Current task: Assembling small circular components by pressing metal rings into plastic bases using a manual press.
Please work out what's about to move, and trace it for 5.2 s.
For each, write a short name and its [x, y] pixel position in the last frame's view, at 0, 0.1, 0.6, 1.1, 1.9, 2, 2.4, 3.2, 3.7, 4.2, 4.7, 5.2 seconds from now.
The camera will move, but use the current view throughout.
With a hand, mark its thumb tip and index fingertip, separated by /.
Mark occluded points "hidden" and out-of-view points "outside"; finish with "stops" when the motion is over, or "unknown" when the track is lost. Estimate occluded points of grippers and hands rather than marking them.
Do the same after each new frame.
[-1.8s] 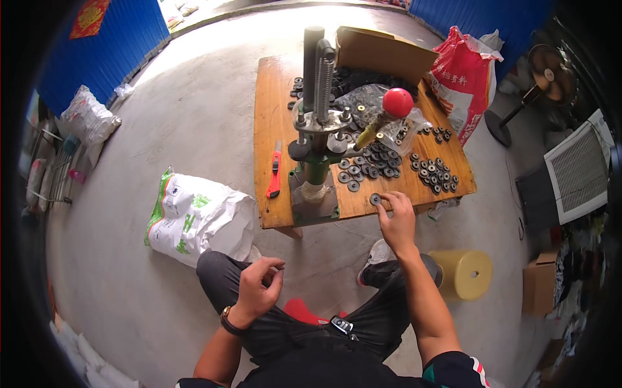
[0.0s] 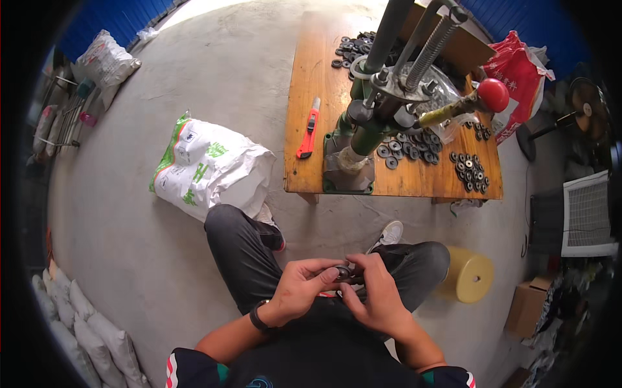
press lever with red ball knob: [457, 108] [457, 108] [457, 108] [457, 108] [457, 108] [457, 108] [457, 108] [457, 108] [450, 119] [415, 186] [417, 181] [431, 170]
dark gray plastic disc base: [356, 275] [372, 281] [351, 295] [349, 304] [350, 305] [350, 306] [352, 307] [342, 244] [341, 196] [339, 159] [341, 161] [337, 157]
black wheel with metal ring: [341, 273] [340, 276] [349, 302] [348, 309] [349, 309] [349, 310] [351, 311] hidden hidden hidden hidden hidden
left hand: [335, 272]/[346, 264] [333, 275]/[346, 267] [340, 301]/[350, 287] [345, 313]/[356, 296] [343, 311]/[346, 295] [345, 312]/[347, 296] [344, 304]/[350, 296] [344, 258]/[341, 230] [355, 165]/[346, 145] [359, 170]/[349, 147] [357, 171]/[349, 148] [357, 170]/[346, 142]
right hand: [349, 278]/[355, 261] [365, 287]/[367, 271] [356, 306]/[362, 300] [353, 303]/[358, 286] [351, 306]/[358, 291] [350, 307]/[355, 292] [351, 300]/[358, 295] [364, 249]/[360, 236] [536, 72]/[496, 41] [419, 237]/[408, 228] [406, 241]/[399, 233] [434, 224]/[427, 217]

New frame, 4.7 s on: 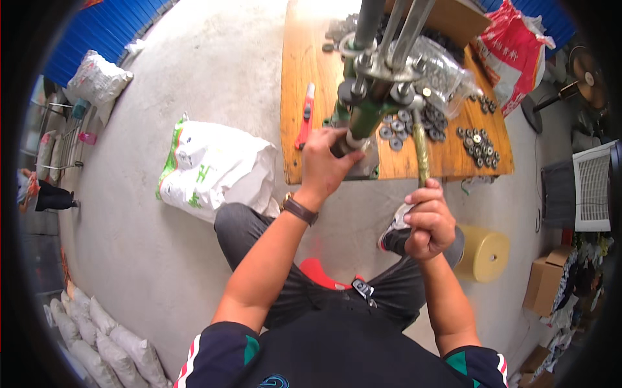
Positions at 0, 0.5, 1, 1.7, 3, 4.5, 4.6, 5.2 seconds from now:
press lever with red ball knob: [422, 160] [437, 147] [464, 85] [467, 76] stops
left hand: [357, 155]/[346, 132] [357, 155]/[342, 127] [362, 109]/[326, 52] [404, 100]/[363, 58] [406, 90]/[396, 87] [356, 93]/[334, 82] [355, 91]/[336, 83] [351, 90]/[341, 75]
right hand: [415, 228]/[407, 219] [445, 207]/[436, 200] [444, 37]/[433, 36] [431, 69]/[423, 53] [414, 68]/[435, 54] [388, 97]/[404, 86] [388, 93]/[404, 83] [395, 83]/[401, 80]

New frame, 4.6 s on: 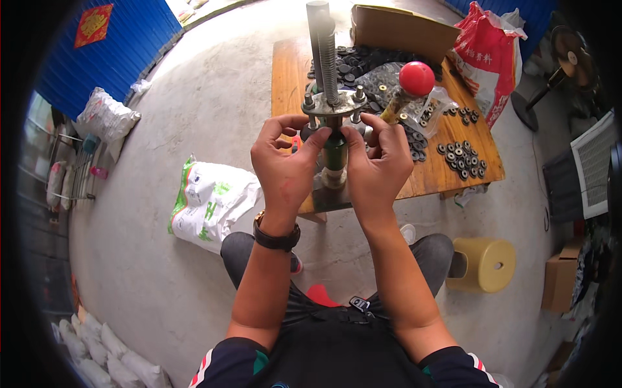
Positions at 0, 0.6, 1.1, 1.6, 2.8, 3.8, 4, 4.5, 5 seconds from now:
press lever with red ball knob: [399, 100] [399, 100] [399, 100] [388, 163] [396, 157] [398, 100] stops
dark gray plastic disc base: hidden hidden hidden hidden [321, 173] [342, 263] [344, 265] [343, 268] [350, 295]
left hand: [323, 130]/[307, 125] [319, 129]/[310, 118] [317, 141]/[306, 116] [318, 143]/[309, 117] [336, 178]/[322, 165] [337, 278]/[336, 250] [338, 280]/[336, 253] [339, 283]/[339, 256] [339, 289]/[348, 282]
right hand: [349, 127]/[362, 116] [353, 119]/[358, 114] [450, 90]/[451, 58] [412, 217]/[410, 213] [405, 190]/[404, 170] [363, 264]/[344, 248] [376, 266]/[359, 263] [350, 272]/[345, 255] [348, 289]/[352, 283]

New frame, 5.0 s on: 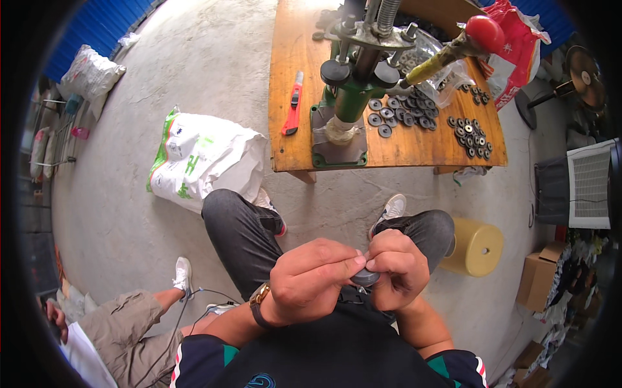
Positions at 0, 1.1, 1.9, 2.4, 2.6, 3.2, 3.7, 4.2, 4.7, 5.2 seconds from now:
dark gray plastic disc base: [364, 276] [291, 153] stops
black wheel with metal ring: hidden hidden [467, 148] [388, 165] [347, 197] [337, 203] [358, 250] [364, 265] [357, 246] [331, 141]
dark gray plastic disc base: [384, 131] [384, 131] [384, 131] [384, 131] [384, 131] [382, 159] [362, 241] [365, 260] [358, 240] [332, 139]
left hand: [346, 267]/[363, 260] [290, 164]/[289, 154] [303, 204]/[314, 193] [357, 204]/[360, 191] [343, 199]/[350, 192] [333, 207]/[338, 193] [345, 246]/[361, 231] [361, 276]/[368, 249] [352, 254]/[358, 235] [337, 151]/[326, 132]
right hand: [360, 269]/[367, 261] [401, 183]/[403, 178] [462, 144]/[467, 145] [393, 174]/[399, 161] [358, 205]/[358, 191] [380, 173]/[381, 163] [366, 251]/[369, 243] [360, 261]/[374, 242] [356, 249]/[365, 235] [448, 109]/[445, 103]

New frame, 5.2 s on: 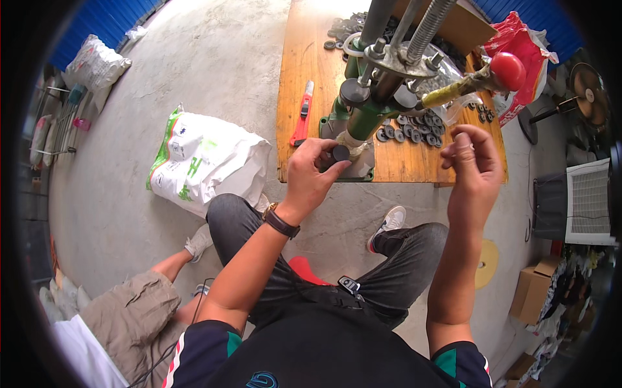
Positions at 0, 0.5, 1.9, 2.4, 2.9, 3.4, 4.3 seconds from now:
press lever with red ball knob: [465, 86] [449, 126] [465, 88] stops
black wheel with metal ring: [339, 154] [339, 150] [347, 219] [341, 250] [347, 252] [338, 253] [342, 301]
dark gray plastic disc base: [340, 152] [339, 148] [352, 219] [346, 249] [354, 251] [344, 252] [342, 299]
left hand: [344, 165]/[334, 145] [355, 154]/[344, 133] [343, 236]/[351, 201] [337, 261]/[344, 228] [336, 261]/[346, 233] [337, 266]/[343, 234] [334, 291]/[340, 287]
right hand: [460, 134]/[457, 126] [530, 161]/[498, 133] [372, 229]/[376, 206] [350, 261]/[352, 236] [384, 253]/[365, 245] [369, 257]/[356, 240] [346, 289]/[347, 289]

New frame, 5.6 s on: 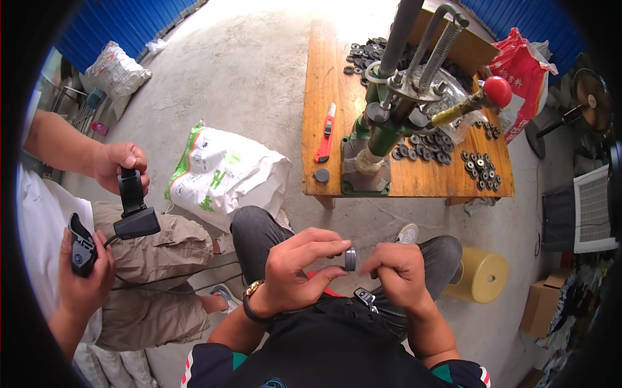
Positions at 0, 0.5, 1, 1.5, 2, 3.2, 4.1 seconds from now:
black wheel with metal ring: [348, 259] [320, 175] stops
dark gray plastic disc base: [353, 259] [321, 174] stops
left hand: [342, 271]/[348, 243] [317, 181]/[317, 166] [310, 222]/[309, 208] [198, 281]/[206, 267] [241, 312]/[239, 302] [266, 358]/[274, 312] [231, 200]/[251, 203]
right hand: [381, 264]/[367, 268] [373, 268]/[362, 272] [338, 266]/[328, 261] [211, 261]/[160, 277] [246, 323]/[218, 320] [244, 344]/[233, 346] [226, 303]/[217, 297]

